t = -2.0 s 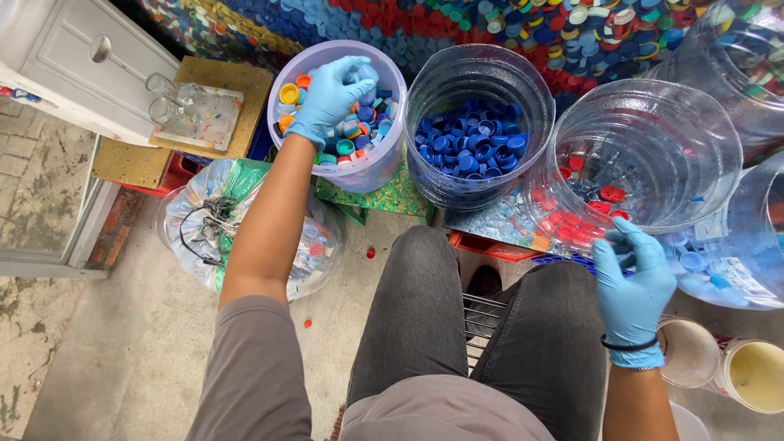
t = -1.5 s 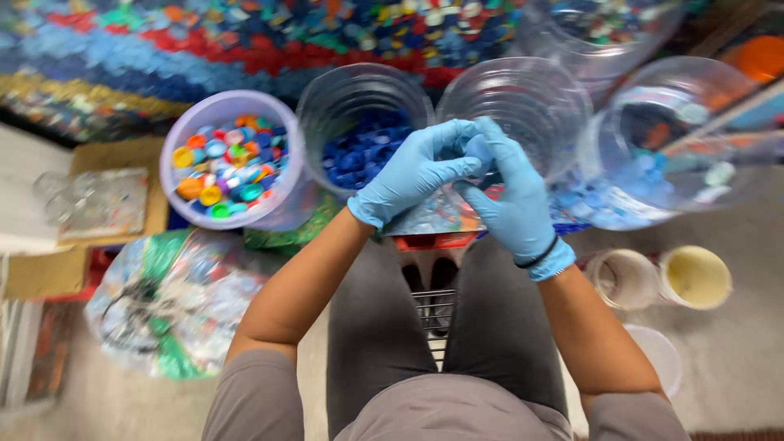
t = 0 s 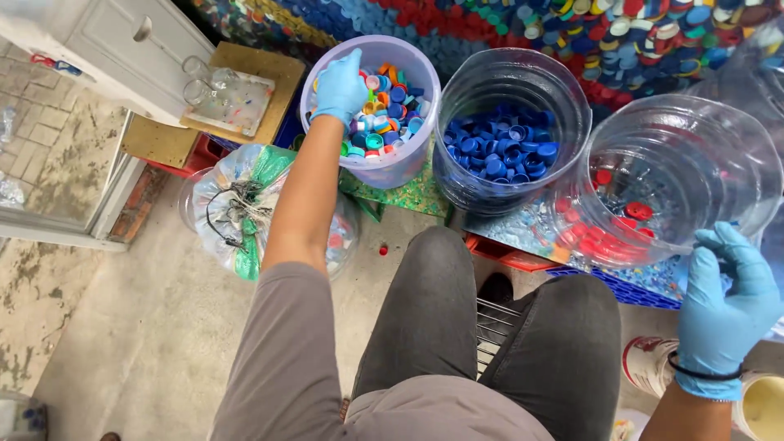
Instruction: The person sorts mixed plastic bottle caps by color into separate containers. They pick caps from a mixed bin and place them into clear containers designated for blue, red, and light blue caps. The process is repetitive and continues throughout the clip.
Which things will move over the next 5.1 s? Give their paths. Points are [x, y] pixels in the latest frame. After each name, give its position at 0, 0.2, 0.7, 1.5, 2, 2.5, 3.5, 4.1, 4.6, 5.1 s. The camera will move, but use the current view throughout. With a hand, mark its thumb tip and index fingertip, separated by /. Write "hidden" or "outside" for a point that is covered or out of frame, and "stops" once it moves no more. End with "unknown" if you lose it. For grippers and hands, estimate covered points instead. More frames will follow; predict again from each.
left hand: [356, 82]/[355, 53] [368, 83]/[349, 55] [387, 66]/[380, 75] [386, 112]/[398, 109] [382, 114]/[383, 111] [380, 103]/[379, 93] [633, 216]/[651, 216] [386, 101]/[399, 89] [405, 109]/[399, 115] [482, 150]/[490, 148]
right hand: [704, 248]/[719, 227] [690, 253]/[700, 232] [685, 262]/[696, 242] [672, 266]/[681, 246] [669, 266]/[678, 246] [629, 246]/[643, 219] [742, 238]/outside outside [690, 272]/[707, 255] [548, 229]/[575, 198]

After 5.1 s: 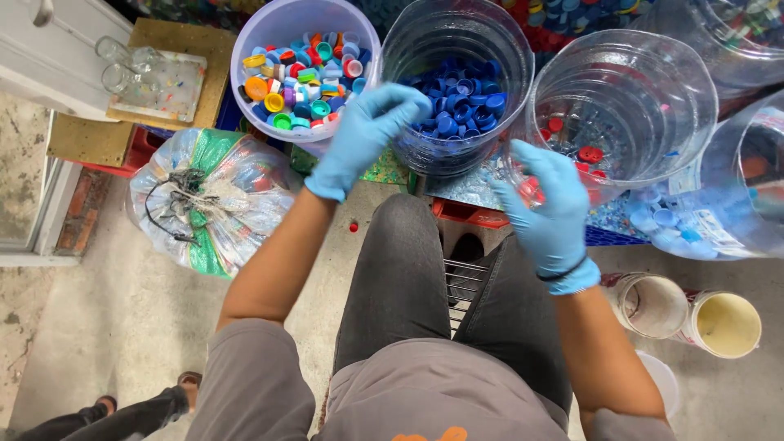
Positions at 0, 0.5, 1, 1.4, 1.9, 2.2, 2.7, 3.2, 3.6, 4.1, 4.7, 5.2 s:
red bottle cap: hidden hidden hidden hidden hidden hidden hidden hidden [594, 76] [627, 102] [611, 126] [601, 136]
left hand: [421, 103]/[429, 100] [476, 127]/[486, 113] [316, 92]/[311, 82] [339, 92]/[335, 77] [333, 86]/[330, 83] [329, 93]/[324, 87] [333, 92]/[330, 90] [334, 96]/[331, 92] [335, 96]/[332, 90] [336, 95]/[333, 87] [373, 64]/[373, 46] [582, 151]/[604, 120]
right hand: [496, 178]/[518, 142] [600, 152]/[626, 128] outside [767, 175]/[772, 166] [624, 128]/[629, 129] [592, 137]/[592, 134] [579, 148]/[584, 150] [572, 173]/[582, 174] [599, 86]/[579, 87] [637, 85]/[622, 75] [627, 119]/[612, 95] [652, 117]/[610, 97]

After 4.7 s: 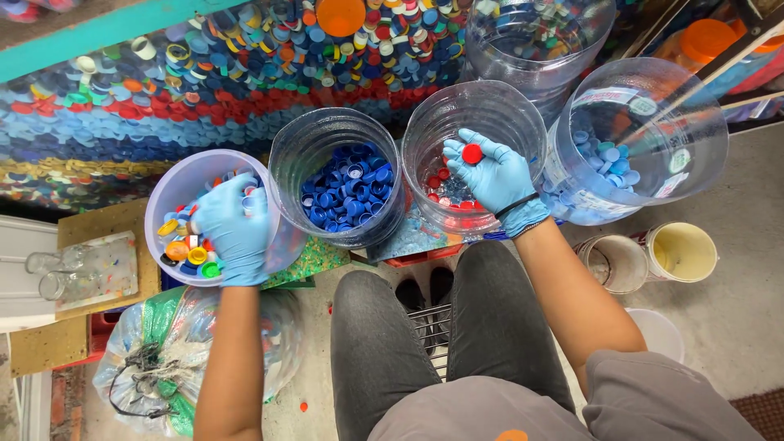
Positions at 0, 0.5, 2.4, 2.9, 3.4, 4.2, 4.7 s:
teal bottle cap: hidden hidden hidden [312, 231] [570, 136] hidden hidden
left hand: [258, 190]/[251, 177] [459, 182]/[462, 153] [242, 225]/[243, 223] [312, 229]/[314, 220] [315, 213]/[320, 201] [226, 200]/[224, 199] [418, 245]/[421, 240]
right hand: [478, 145]/[461, 130] [487, 143]/[454, 137] [587, 184]/[577, 173] [381, 256]/[377, 218] [555, 136]/[551, 116] [543, 191]/[541, 180] [415, 256]/[409, 232]

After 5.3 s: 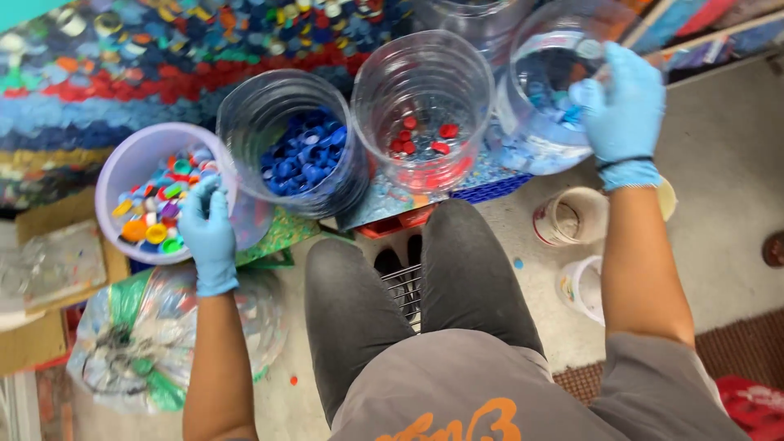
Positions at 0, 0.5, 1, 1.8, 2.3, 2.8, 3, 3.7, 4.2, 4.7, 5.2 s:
light blue bottle cap: hidden hidden hidden [345, 220] [514, 110] hidden hidden hidden hidden hidden hidden
light blue bottle cap: hidden hidden hidden hidden hidden hidden hidden [188, 130] [388, 190] hidden hidden
left hand: [217, 193]/[220, 182] [198, 186]/[192, 167] [212, 153]/[213, 153] [355, 235]/[329, 200] [305, 174]/[299, 153] [193, 187]/[189, 172] [204, 159]/[195, 148] [182, 135]/[189, 143] [395, 185]/[399, 181] [287, 182]/[291, 171] [177, 210]/[159, 191]
right hand: [591, 81]/[601, 48] [466, 171]/[458, 154] [448, 190]/[440, 172] [357, 235]/[334, 204] [509, 123]/[507, 94] [563, 116]/[566, 101] [538, 138]/[536, 120] [450, 175]/[446, 154] [384, 203]/[377, 170] [587, 98]/[599, 62] [507, 152]/[501, 143]

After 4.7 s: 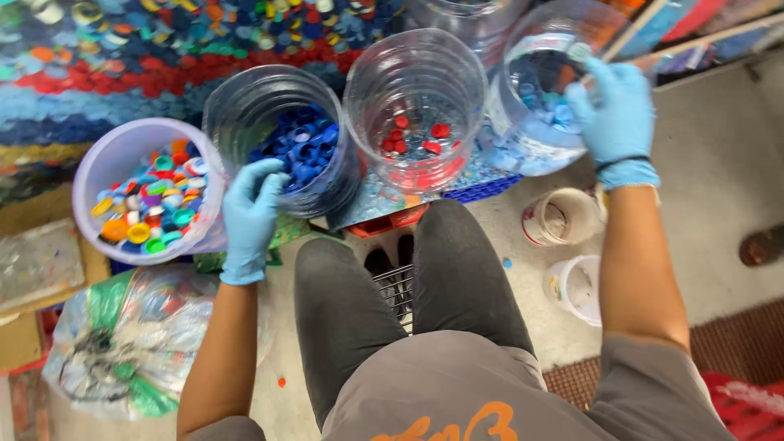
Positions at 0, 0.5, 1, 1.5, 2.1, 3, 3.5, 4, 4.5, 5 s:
light blue bottle cap: hidden hidden hidden hidden hidden hidden hidden [187, 171] [310, 189] [537, 84]
left hand: [274, 177]/[277, 167] [157, 206]/[138, 186] [161, 173]/[160, 169] [155, 150]/[156, 154] [131, 140]/[141, 143] [308, 194]/[321, 169] [193, 165]/[190, 159] [187, 168]/[187, 169] [313, 185]/[300, 183] [392, 180]/[387, 146]
right hand: [574, 98]/[585, 63] [496, 150]/[490, 140] [395, 200]/[387, 182] [417, 194]/[409, 176] [420, 199]/[411, 181] [452, 117]/[448, 94] [582, 101]/[580, 114] [452, 160]/[447, 145] [328, 202]/[322, 176] [538, 83]/[538, 87]

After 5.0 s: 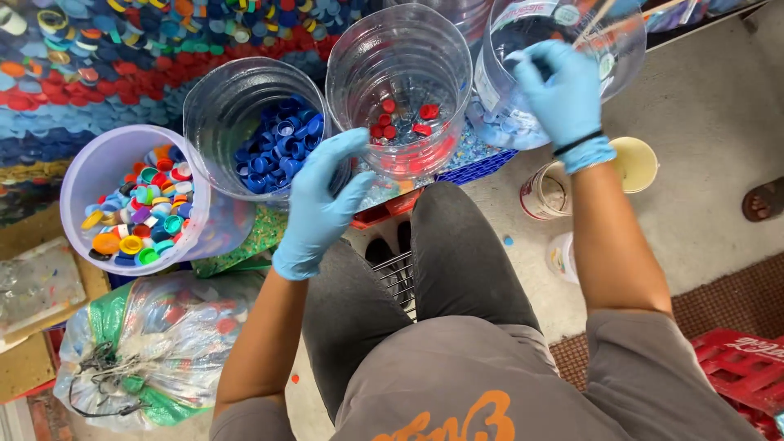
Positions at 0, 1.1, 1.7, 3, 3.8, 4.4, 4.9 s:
left hand: [370, 173]/[362, 138] [164, 197]/[160, 187] [156, 212]/[149, 194] [332, 151]/[332, 132] [154, 160]/[151, 162] [328, 190]/[305, 150] [168, 197]/[169, 183]
right hand: [518, 56]/[518, 61] [407, 174]/[398, 159] [403, 177]/[397, 163] [574, 49]/[573, 32] [464, 142]/[459, 133] [324, 200]/[306, 181] unknown

